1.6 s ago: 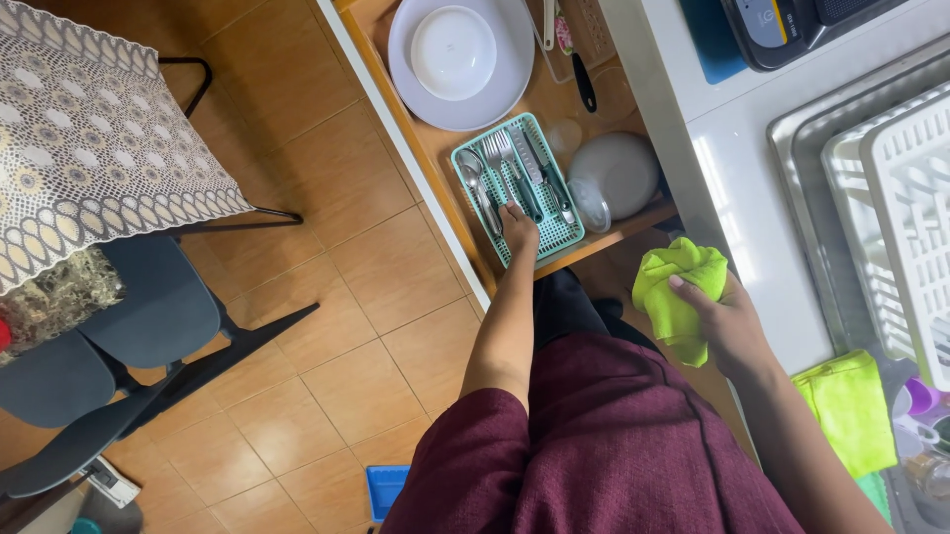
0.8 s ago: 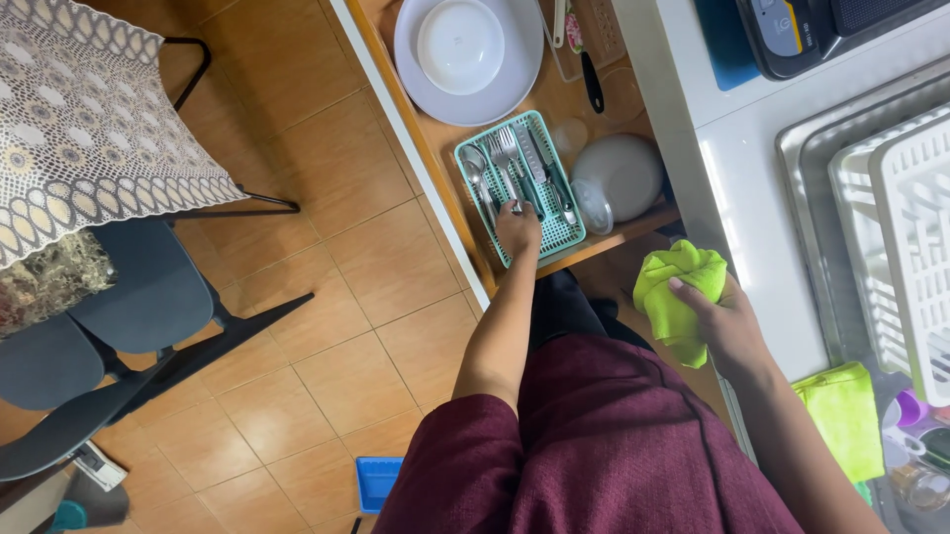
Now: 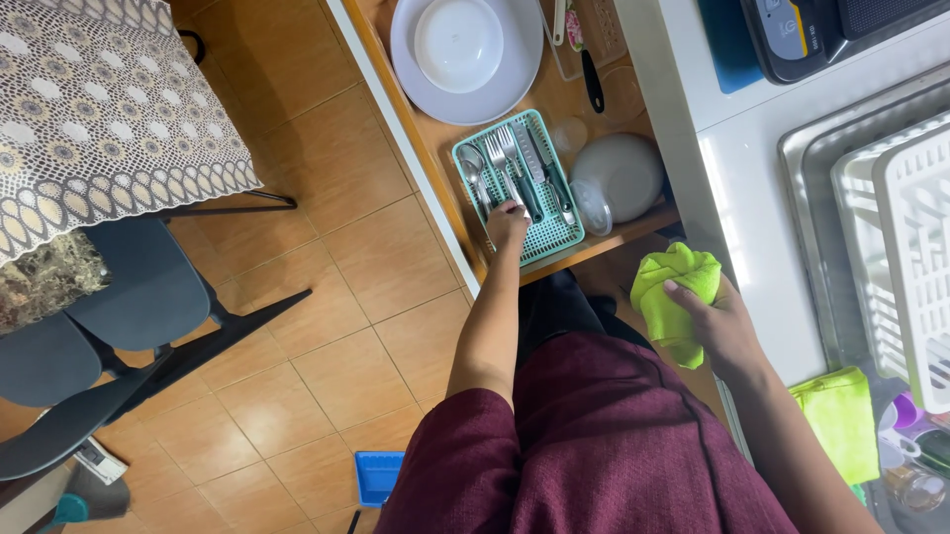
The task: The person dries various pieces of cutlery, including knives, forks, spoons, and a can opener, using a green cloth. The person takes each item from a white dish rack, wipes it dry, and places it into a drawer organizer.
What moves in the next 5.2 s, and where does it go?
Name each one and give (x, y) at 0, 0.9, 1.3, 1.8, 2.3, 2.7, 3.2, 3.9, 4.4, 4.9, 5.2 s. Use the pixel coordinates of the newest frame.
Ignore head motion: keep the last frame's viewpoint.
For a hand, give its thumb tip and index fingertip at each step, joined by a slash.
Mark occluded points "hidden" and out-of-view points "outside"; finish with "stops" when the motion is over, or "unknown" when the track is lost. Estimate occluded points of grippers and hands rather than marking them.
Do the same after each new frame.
lime green cloth: (675, 300) (680, 299) (682, 300) (682, 299) (699, 303) (852, 384) outside outside outside outside outside
metal fork: (511, 224) (497, 162) (494, 160) (499, 159) hidden hidden hidden hidden hidden hidden hidden
left hand: (524, 205)/(521, 201) (513, 193)/(517, 173) (516, 191)/(511, 172) (519, 188)/(511, 170) (543, 162)/(527, 151) (877, 196)/(874, 184) outside outside outside outside outside
right hand: (670, 283)/(673, 269) (678, 285)/(683, 270) (679, 285)/(684, 271) (681, 285)/(685, 272) (709, 293)/(704, 277) (931, 409)/(890, 349) outside outside outside outside outside

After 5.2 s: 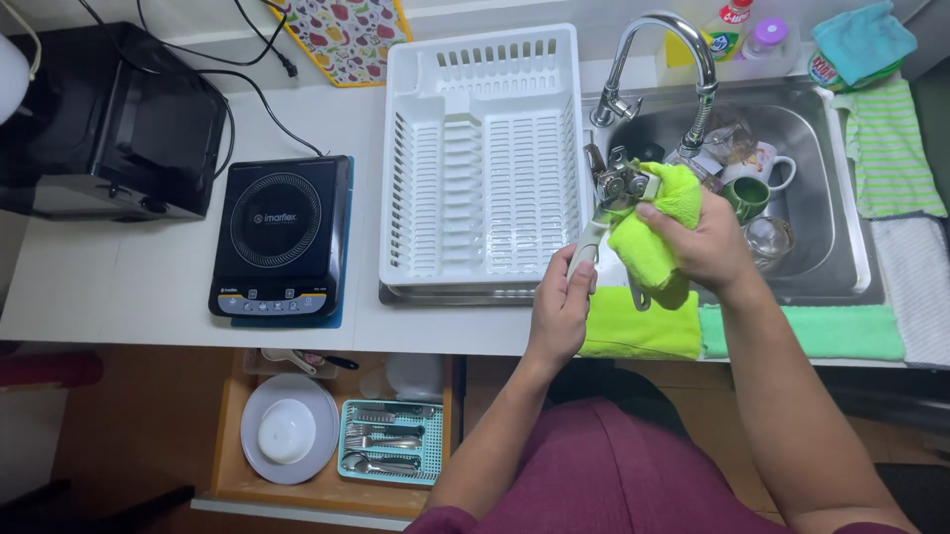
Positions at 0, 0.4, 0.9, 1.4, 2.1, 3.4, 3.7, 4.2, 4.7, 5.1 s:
lime green cloth: (656, 230) (598, 221) (668, 214) (614, 227) (652, 236) (589, 265) (662, 210) (571, 262) (600, 207) (677, 196)
can opener with white and grey handles: (613, 217) (587, 192) (586, 208) (611, 241) (607, 230) (565, 214) (564, 222) (552, 204) (593, 205) (591, 222)
left hand: (587, 261)/(591, 244) (577, 249)/(569, 216) (561, 246)/(570, 230) (584, 256)/(594, 249) (579, 256)/(593, 251) (572, 231)/(597, 209) (574, 239)/(584, 215) (508, 208)/(587, 193) (589, 249)/(594, 207) (593, 253)/(605, 214)
right hand: (649, 204)/(644, 187) (585, 247)/(592, 218) (658, 214)/(659, 193) (607, 257)/(615, 227) (680, 209)/(638, 202) (572, 293)/(584, 242) (637, 233)/(654, 184) (566, 309)/(566, 249) (577, 257)/(587, 202) (668, 196)/(677, 169)

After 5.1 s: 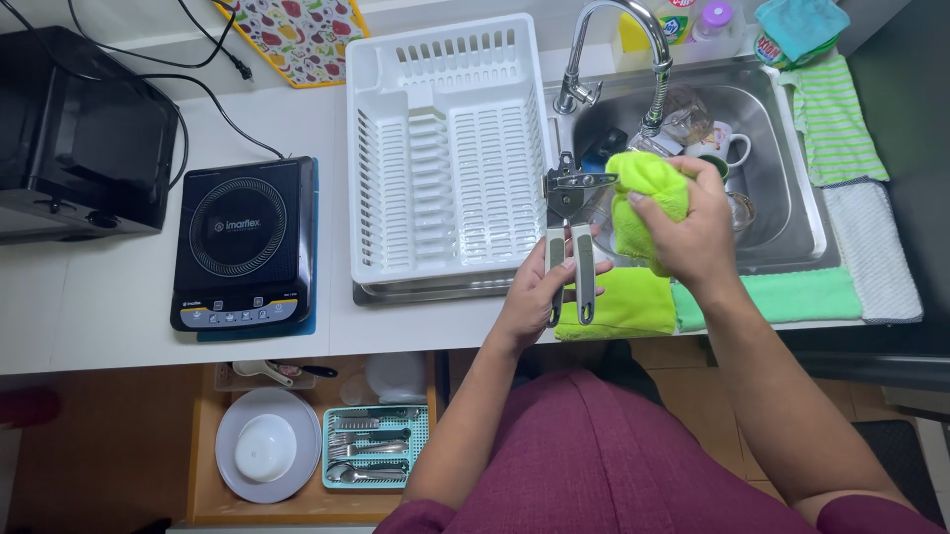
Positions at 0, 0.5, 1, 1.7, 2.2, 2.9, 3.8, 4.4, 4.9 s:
lime green cloth: (646, 202) (617, 193) (661, 197) (648, 234) (635, 219) (723, 189) (655, 228) (733, 193) (619, 217)
can opener with white and grey handles: (570, 230) (587, 252) (595, 237) (592, 240) (590, 247) (582, 256) (595, 263) (591, 239) (562, 218)
left hand: (570, 260)/(578, 222) (594, 274)/(602, 249) (592, 278)/(590, 241) (592, 276)/(603, 251) (595, 284)/(601, 263) (574, 275)/(590, 265) (584, 289)/(597, 272) (593, 264)/(589, 244) (558, 243)/(557, 223)
right hand: (637, 201)/(644, 176) (598, 187)/(626, 163) (660, 186)/(669, 163) (648, 195)/(637, 186) (610, 214)/(640, 188) (739, 168)/(710, 154) (646, 214)/(632, 194) (736, 176)/(786, 161) (610, 219)/(625, 183)

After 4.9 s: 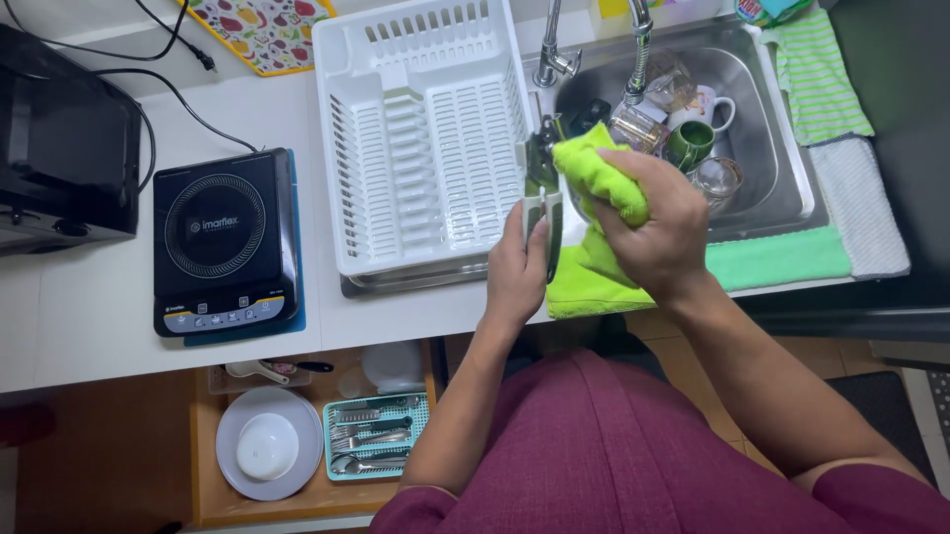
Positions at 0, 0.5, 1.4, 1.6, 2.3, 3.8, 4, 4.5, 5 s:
lime green cloth: (600, 190) (590, 237) (625, 255) (566, 228) (550, 199) (604, 194) (620, 191) (630, 190) (625, 237)
can opener with white and grey handles: (543, 193) (552, 185) (469, 166) (537, 173) (566, 161) (567, 221) (572, 226) (580, 228) (586, 221)
left hand: (540, 219)/(538, 198) (546, 220)/(553, 203) (452, 193)/(473, 193) (510, 207)/(531, 207) (549, 222)/(562, 197) (555, 232)/(576, 245) (550, 223)/(580, 237) (549, 218)/(581, 241) (559, 215)/(581, 235)
right hand: (591, 193)/(605, 154) (598, 194)/(574, 166) (621, 232)/(616, 211) (572, 208)/(575, 165) (543, 232)/(569, 166) (599, 172)/(607, 147) (624, 162)/(620, 143) (615, 193)/(624, 161) (586, 230)/(583, 194)

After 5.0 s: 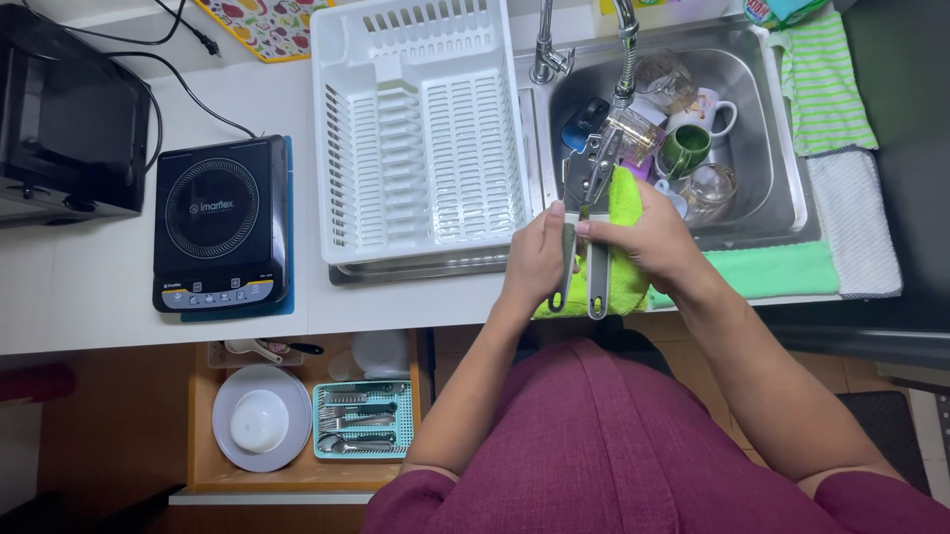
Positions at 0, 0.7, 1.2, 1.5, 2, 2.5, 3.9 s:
lime green cloth: (625, 237) (651, 176) (649, 218) (625, 189) (687, 219) (583, 344) (438, 466)
can opener with white and grey handles: (586, 220) (563, 195) (573, 192) (589, 202) (601, 225) (543, 309) (373, 473)
left hand: (558, 211)/(580, 232) (553, 216)/(563, 203) (563, 217)/(576, 204) (590, 223)/(589, 201) (603, 251)/(596, 230) (556, 337)/(541, 311) (374, 501)/(351, 483)
right hand: (585, 229)/(584, 192) (659, 151)/(642, 128) (628, 223)/(629, 192) (633, 218)/(628, 176) (680, 229)/(680, 206) (565, 336)/(550, 297) (412, 469)/(422, 442)

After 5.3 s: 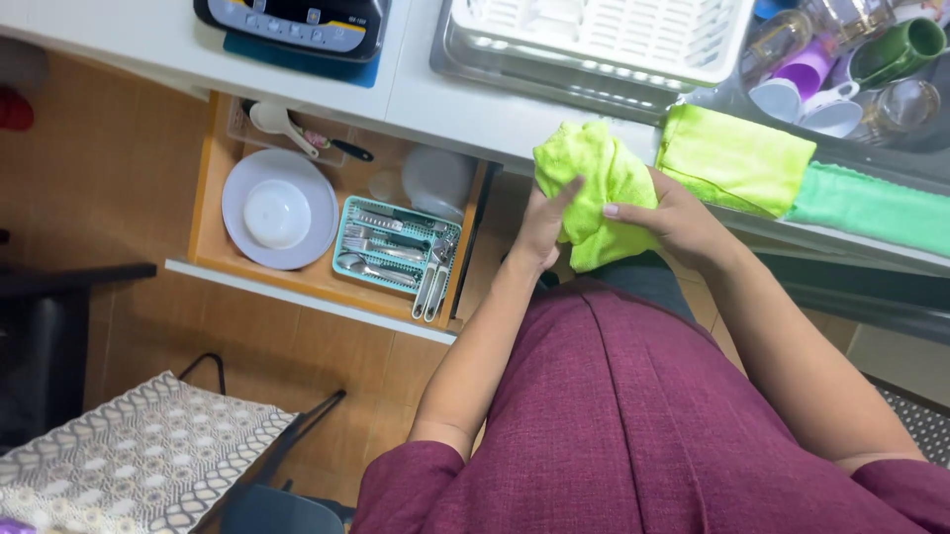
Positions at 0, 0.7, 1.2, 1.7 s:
lime green cloth: (594, 190) (625, 181) (657, 113) (659, 63)
left hand: (576, 170)/(576, 148) (602, 165)/(621, 151) (654, 98)/(644, 87) (670, 51)/(669, 21)
right hand: (610, 209)/(600, 175) (670, 210)/(649, 155) (680, 157)/(673, 119) (663, 122)/(672, 103)

